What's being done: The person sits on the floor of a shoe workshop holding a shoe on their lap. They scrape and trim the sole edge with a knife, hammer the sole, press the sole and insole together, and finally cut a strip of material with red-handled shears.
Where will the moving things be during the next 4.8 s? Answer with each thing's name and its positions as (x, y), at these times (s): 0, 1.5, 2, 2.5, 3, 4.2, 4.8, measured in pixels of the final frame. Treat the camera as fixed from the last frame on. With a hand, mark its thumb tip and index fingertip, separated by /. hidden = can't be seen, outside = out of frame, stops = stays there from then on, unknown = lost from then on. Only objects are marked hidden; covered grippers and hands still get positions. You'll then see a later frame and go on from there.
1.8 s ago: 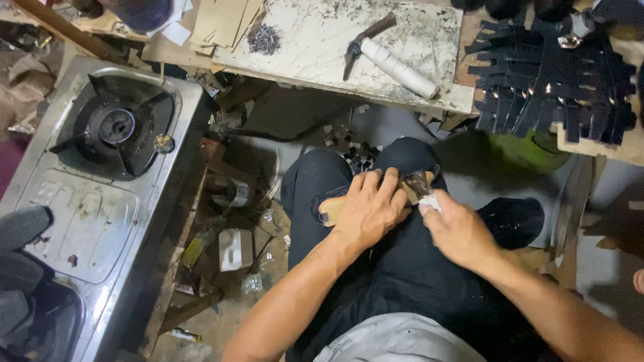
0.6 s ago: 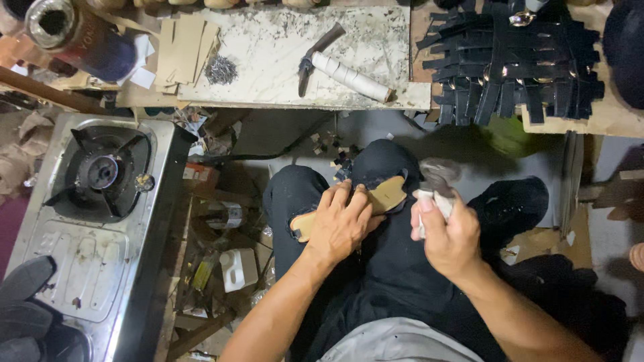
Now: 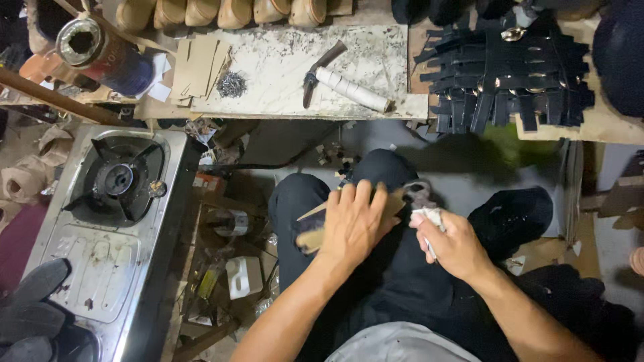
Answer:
black shoe on a wooden last with tan insole: (350, 217) (340, 194) (343, 199) (341, 192) (347, 192) (332, 246) (373, 239)
metal pincers with white-wrapped handles: (426, 216) (345, 248) (342, 247) (359, 252) (357, 257) (270, 84) (402, 206)
left hand: (389, 223)/(379, 194) (310, 242)/(305, 223) (319, 225)/(315, 204) (314, 231)/(308, 199) (320, 248)/(318, 214) (328, 234)/(319, 208) (380, 212)/(364, 183)
right hand: (415, 220)/(413, 231) (344, 255)/(341, 241) (345, 256)/(343, 245) (344, 246)/(346, 236) (359, 264)/(351, 258) (266, 92)/(270, 88) (412, 216)/(395, 204)

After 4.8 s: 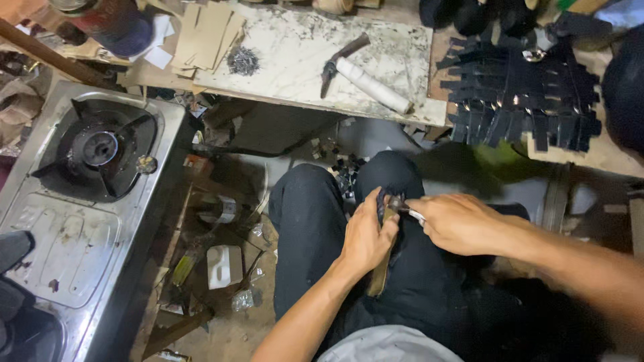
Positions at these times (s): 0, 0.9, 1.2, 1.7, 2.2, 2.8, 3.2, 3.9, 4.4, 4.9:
black shoe on a wooden last with tan insole: (383, 244) (387, 245) (389, 246) (387, 245) (385, 246) (383, 247) (391, 248) (392, 249) (394, 259) (386, 256)
metal pincers with white-wrapped handles: (418, 214) (423, 233) (421, 227) (424, 231) (409, 230) (412, 247) (420, 235) (412, 242) (427, 248) (414, 248)
left hand: (394, 218)/(379, 186) (389, 218)/(383, 190) (395, 223)/(384, 190) (392, 216)/(384, 186) (388, 207)/(386, 182) (382, 209)/(382, 182) (397, 219)/(392, 188) (394, 211)/(396, 192) (402, 224)/(401, 202) (399, 209)/(398, 203)
right hand: (428, 225)/(409, 211) (417, 241)/(413, 225) (439, 241)/(418, 206) (420, 242)/(413, 211) (411, 247)/(409, 208) (410, 253)/(408, 220) (430, 250)/(423, 213) (416, 252)/(419, 215) (427, 259)/(423, 244) (418, 259)/(418, 231)

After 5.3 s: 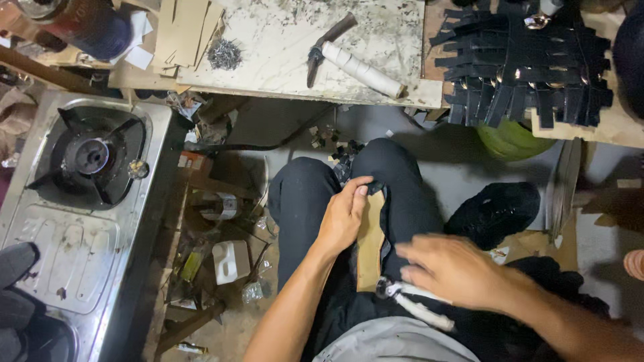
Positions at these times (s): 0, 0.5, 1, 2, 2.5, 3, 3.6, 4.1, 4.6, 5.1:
black shoe on a wooden last with tan insole: (370, 239) (361, 227) (361, 230) (360, 231) (358, 232) (342, 221) (351, 228) (387, 248) (410, 256) (392, 244)
metal pincers with white-wrapped handles: (413, 300) (413, 300) (413, 300) (413, 300) (413, 300) (413, 300) (411, 259) (442, 263) (461, 250) (436, 247)
hammer with white-wrapped handle: (351, 65) (346, 58) (400, 210) (442, 225) (398, 201) (407, 59) (424, 81) stops
left hand: (365, 189)/(370, 181) (338, 168)/(363, 167) (338, 162)/(373, 171) (322, 163)/(366, 163) (327, 166)/(360, 160) (347, 171)/(335, 170) (358, 197)/(353, 172) (396, 252)/(386, 219) (418, 261)/(406, 226) (403, 248)/(390, 213)
right hand: (406, 277)/(398, 251) (340, 67)/(333, 39) (386, 221)/(398, 204) (402, 240)/(403, 226) (389, 215)/(394, 187) (397, 69)/(404, 50) (409, 240)/(383, 224) (446, 280)/(425, 261) (483, 273)/(452, 256) (433, 255)/(422, 227)

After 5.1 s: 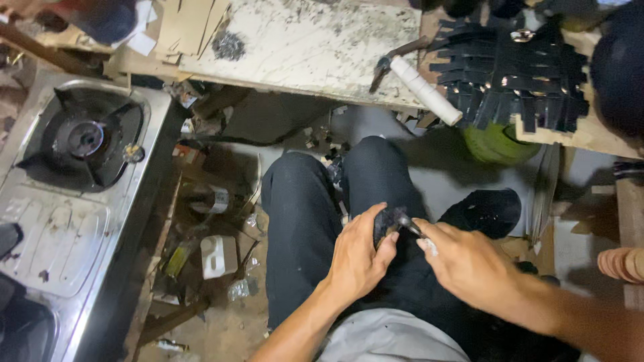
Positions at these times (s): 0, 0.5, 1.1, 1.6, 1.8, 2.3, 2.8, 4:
black shoe on a wooden last with tan insole: (382, 233) (342, 168) (335, 185) (341, 210) (349, 211) (348, 174) (345, 183) (351, 211)
metal pincers with white-wrapped handles: (424, 239) (380, 190) (349, 195) (389, 244) (411, 244) (367, 206) (360, 218) (378, 247)
left hand: (393, 238)/(381, 204) (358, 172)/(333, 139) (317, 161)/(330, 148) (347, 213)/(340, 181) (360, 222)/(350, 188) (342, 172)/(344, 148) (348, 173)/(347, 156) (341, 223)/(339, 195)
right hand: (421, 245)/(411, 218) (396, 184)/(378, 150) (359, 198)/(352, 157) (390, 248)/(374, 245) (420, 250)/(383, 207) (378, 193)/(368, 156) (372, 199)/(365, 162) (374, 253)/(365, 212)

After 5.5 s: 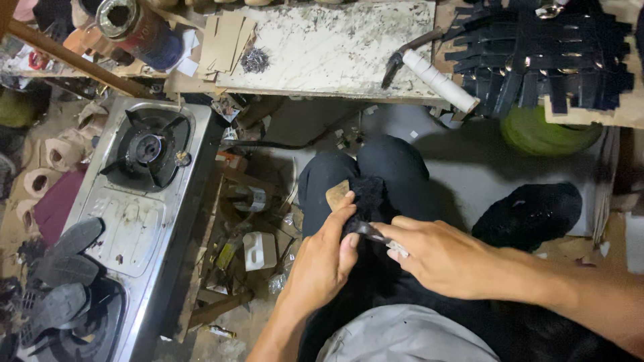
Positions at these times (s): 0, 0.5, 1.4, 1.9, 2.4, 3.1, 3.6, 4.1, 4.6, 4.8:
black shoe on a wooden last with tan insole: (356, 206) (357, 206) (360, 205) (360, 210) (354, 202) (339, 201) (347, 233) (367, 224) (362, 211) (367, 214)
metal pincers with white-wrapped handles: (392, 245) (383, 257) (381, 259) (385, 271) (371, 262) (360, 246) (381, 282) stops
left hand: (352, 236)/(350, 205) (347, 229)/(345, 203) (355, 235)/(351, 206) (355, 246)/(350, 219) (337, 231)/(341, 209) (315, 223)/(316, 202) (320, 199)/(328, 187) (350, 187)/(356, 175) (354, 168)/(360, 153) (366, 163)/(375, 162)
right hand: (397, 255)/(375, 229) (380, 263)/(376, 250) (384, 265)/(379, 234) (384, 286)/(382, 279) (369, 265)/(367, 249) (351, 253)/(360, 256) (351, 249)/(352, 212) (383, 180)/(370, 173) (373, 160)/(370, 147) (412, 89)/(418, 63)

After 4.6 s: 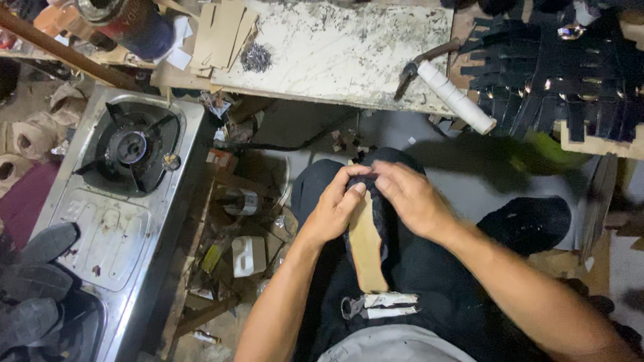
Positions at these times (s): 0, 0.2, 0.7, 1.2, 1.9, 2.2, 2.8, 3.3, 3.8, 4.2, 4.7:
black shoe on a wooden last with tan insole: (367, 235) (370, 237) (369, 231) (371, 233) (372, 231) (373, 233) (372, 233) (373, 233) (372, 236) (372, 237) (355, 243)
hammer with white-wrapped handle: (446, 89) (444, 88) (456, 202) (427, 234) (516, 219) (463, 204) (438, 207) (464, 235) (419, 212) (434, 214) (445, 124)
left hand: (361, 189)/(367, 173) (372, 183)/(380, 181) (380, 177)/(385, 179) (382, 182)/(387, 181) (363, 165)/(385, 181) (363, 165)/(388, 182) (358, 161)/(387, 181) (362, 164)/(389, 183) (360, 161)/(389, 180) (356, 167)/(388, 180) (330, 187)/(361, 197)
right hand: (381, 182)/(378, 167) (427, 109)/(435, 83) (440, 204)/(444, 209) (416, 230)/(414, 203) (458, 205)/(449, 218) (426, 212)/(426, 206) (423, 213)/(427, 214) (427, 228)/(427, 225) (401, 219)/(408, 207) (428, 224)/(433, 210) (437, 143)/(442, 123)

